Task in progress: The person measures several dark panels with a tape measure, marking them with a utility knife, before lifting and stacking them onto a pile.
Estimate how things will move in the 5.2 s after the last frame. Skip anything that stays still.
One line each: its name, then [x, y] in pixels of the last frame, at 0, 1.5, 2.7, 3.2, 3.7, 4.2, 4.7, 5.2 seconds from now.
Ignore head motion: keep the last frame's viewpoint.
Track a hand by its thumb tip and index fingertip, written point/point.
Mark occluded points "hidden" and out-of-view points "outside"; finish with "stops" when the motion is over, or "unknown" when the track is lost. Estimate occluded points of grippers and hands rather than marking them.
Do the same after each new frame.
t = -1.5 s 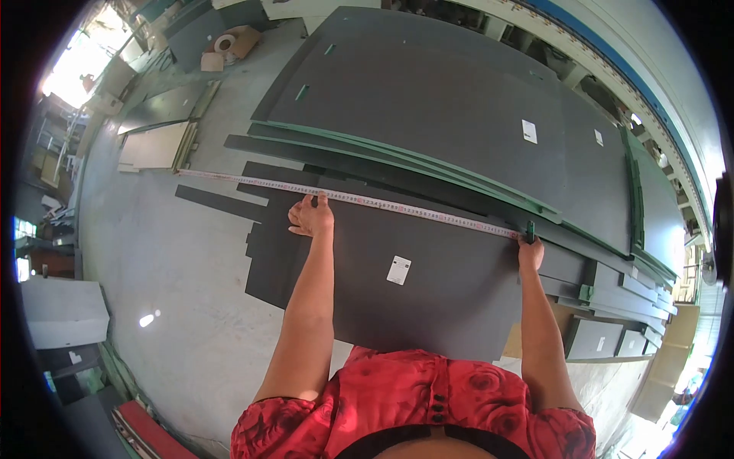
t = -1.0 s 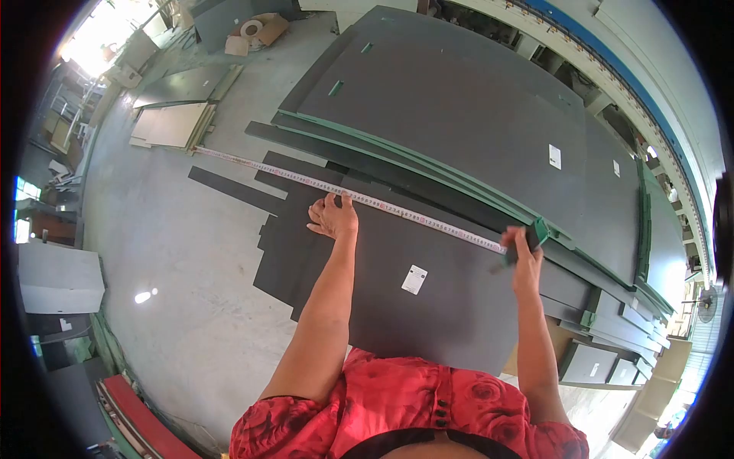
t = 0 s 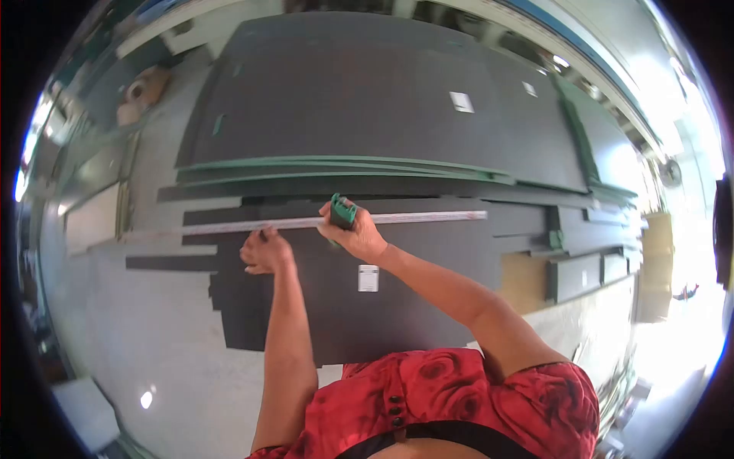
measuring tape strip: [304, 223] [438, 301] [538, 193] [546, 193] [556, 185] [541, 158] [532, 142] [552, 176]
green and black utility knife: [342, 213] [565, 354] [578, 346] [583, 336] [590, 315] [594, 275] [590, 259] [601, 262]
left hand: [270, 228]/[259, 232] [502, 335]/[496, 335] unknown
right hand: [327, 225]/[328, 214] [561, 360]/[567, 351] [572, 349]/[574, 353] [577, 338]/[579, 342] [584, 318]/[586, 318] [590, 281]/[592, 279] [586, 265]/[590, 263] [598, 269]/[608, 259]

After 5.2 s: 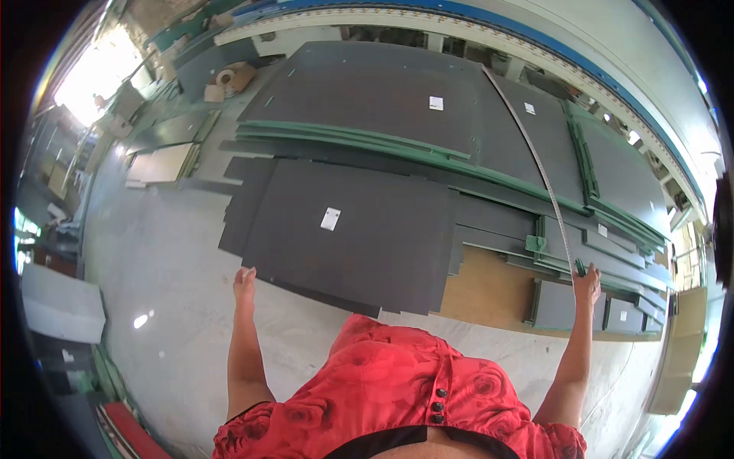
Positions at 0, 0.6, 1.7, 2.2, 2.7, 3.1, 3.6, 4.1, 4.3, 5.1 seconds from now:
green and black utility knife: [580, 269] [457, 281] [464, 260] [463, 272] [488, 226] [495, 168] [489, 145] [490, 130] [489, 130] [570, 271]
dark tabbed panel with white label: [347, 226] [345, 223] [357, 260] [354, 270] [348, 202] [379, 141] [388, 125] [392, 112] stops
left hand: [253, 270]/[246, 268] [253, 243]/[241, 245] [264, 285]/[272, 296] [257, 294]/[267, 303] [228, 220]/[235, 224] [270, 138]/[273, 147] [293, 123]/[290, 134] [301, 111]/[295, 120] [295, 110]/[294, 117] [238, 229]/[244, 235]
right hand: [575, 276]/[591, 267] [443, 284]/[452, 282] [452, 265]/[459, 267] [453, 277]/[460, 273] [473, 229]/[479, 229] [480, 170]/[488, 177] [477, 148]/[490, 157] [478, 132]/[491, 141] [478, 134]/[492, 140] [558, 274]/[564, 275]

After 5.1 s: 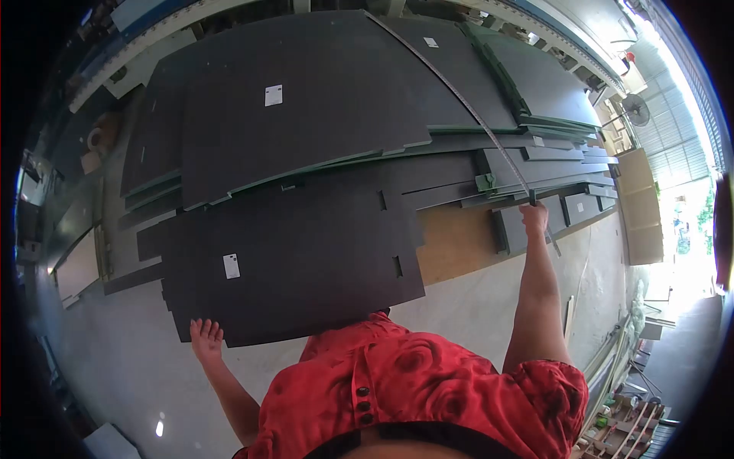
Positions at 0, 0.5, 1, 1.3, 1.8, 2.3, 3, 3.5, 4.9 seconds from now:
measuring tape strip: [484, 126] [469, 121] [459, 101] [390, 87] [279, 242] [265, 283] [255, 304] [257, 303] [239, 307]
green and black utility knife: [532, 200] [530, 193] [533, 201] [531, 210] [455, 256] [472, 224] [431, 260] stops
left hand: [192, 321]/[200, 319] [225, 364]/[230, 359] [277, 309]/[273, 303] [354, 248]/[347, 240] [265, 289]/[267, 283] [204, 335]/[203, 333] [196, 320]/[197, 319] [204, 314]/[204, 314] [175, 321]/[175, 321]
right hand: [522, 206]/[527, 204] [535, 200]/[535, 193] [534, 207]/[537, 202] [530, 218]/[536, 209] [461, 259]/[458, 248] [466, 233]/[470, 214] [417, 267]/[421, 263] [417, 276]/[421, 277] [419, 269]/[424, 271]

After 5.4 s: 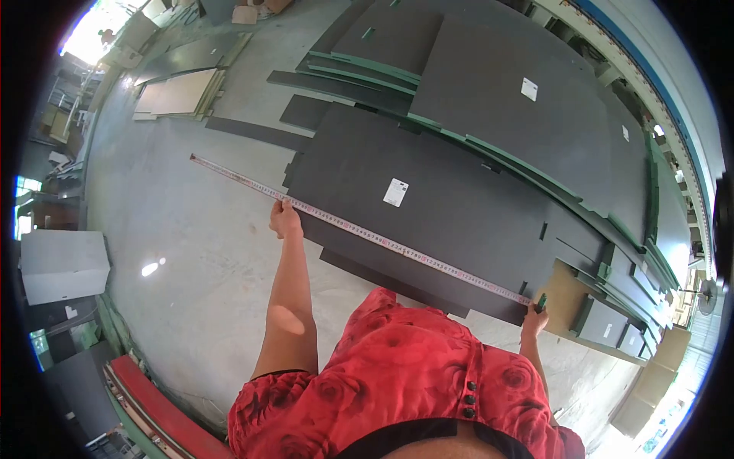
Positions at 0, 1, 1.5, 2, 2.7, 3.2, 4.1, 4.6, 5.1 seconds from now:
measuring tape strip: [344, 225] [383, 235] [355, 214] [349, 208] [378, 218] [364, 213] [308, 190] [296, 186] [343, 205]
green and black utility knife: [540, 304] [545, 296] [547, 289] [548, 290] [547, 291] [562, 276] [316, 167] [314, 166] [471, 230]
left hand: [285, 200]/[280, 202] [290, 196]/[283, 199] [292, 190]/[283, 190] [296, 189]/[285, 189] [309, 185]/[287, 187] [309, 186]/[285, 186] stops
right hand: [531, 301]/[532, 306] [537, 294]/[540, 299] [540, 287]/[542, 291] [538, 288]/[542, 291] [538, 290]/[540, 294] [556, 267]/[554, 270] [304, 167]/[308, 158] [304, 164]/[307, 157] [467, 219]/[468, 218]

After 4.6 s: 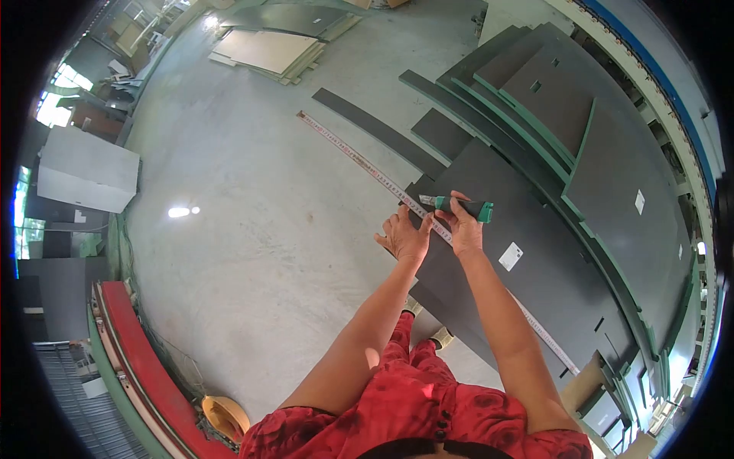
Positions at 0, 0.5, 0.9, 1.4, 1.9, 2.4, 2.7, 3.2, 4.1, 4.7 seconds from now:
measuring tape strip: [424, 215] [462, 252] [503, 288] [495, 282] [469, 256] [510, 245] [514, 247] [510, 242] [491, 221] [468, 202]
green and black utility knife: [461, 207] [579, 323] [579, 389] [580, 374] [580, 372] [597, 352] [599, 345] [597, 345] [599, 341] [521, 190]
left hand: [431, 217]/[405, 208] [432, 220]/[402, 208] [436, 219]/[406, 208] [435, 219]/[406, 208] [417, 211]/[409, 208] [437, 183]/[433, 180] [437, 180]/[430, 180] [450, 184]/[433, 183] stops
right hand: [453, 201]/[455, 193] [581, 313]/[580, 311] [575, 384]/[575, 384] [575, 370]/[575, 376] [574, 368]/[575, 373] [592, 345]/[590, 353] [594, 340]/[594, 348] [594, 340]/[594, 346] [593, 337]/[594, 341] [529, 181]/[518, 177]

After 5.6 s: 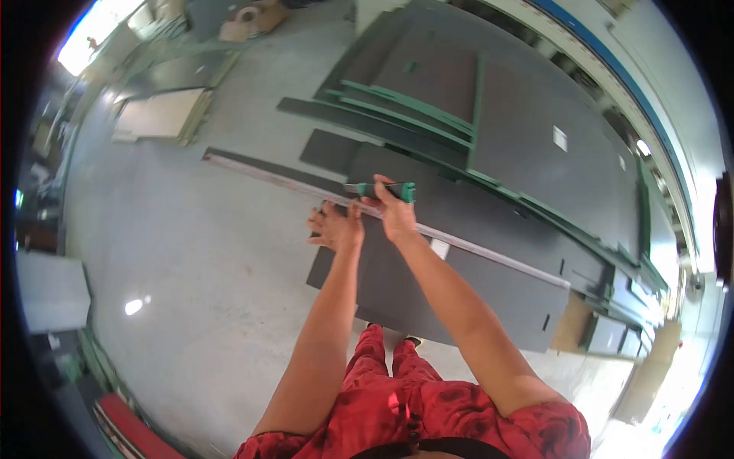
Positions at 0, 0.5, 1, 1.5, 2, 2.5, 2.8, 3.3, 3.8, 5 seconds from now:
measuring tape strip: [376, 212] [419, 230] [443, 238] [426, 231] [445, 199] [451, 201] [451, 198] [444, 198] [445, 198] [398, 276]
green and black utility knife: [384, 190] [542, 264] [573, 296] [573, 287] [581, 265] [577, 259] [577, 257] [574, 257] [575, 257] [573, 307]
left hand: [356, 204]/[326, 204] [358, 204]/[328, 203] [359, 202]/[330, 202] [355, 202]/[330, 202] [371, 169]/[350, 169] [371, 166]/[350, 166] [367, 168]/[346, 167] [366, 169]/[347, 169] [366, 169]/[347, 170] [327, 263]/[318, 259]
right hand: [380, 185]/[378, 177] [542, 255]/[536, 253] [567, 294]/[569, 296] [563, 285]/[567, 288] [573, 262]/[575, 268] [569, 258]/[572, 263] [572, 254]/[577, 258] [569, 254]/[572, 259] [570, 253]/[572, 258] [570, 298]/[570, 299]

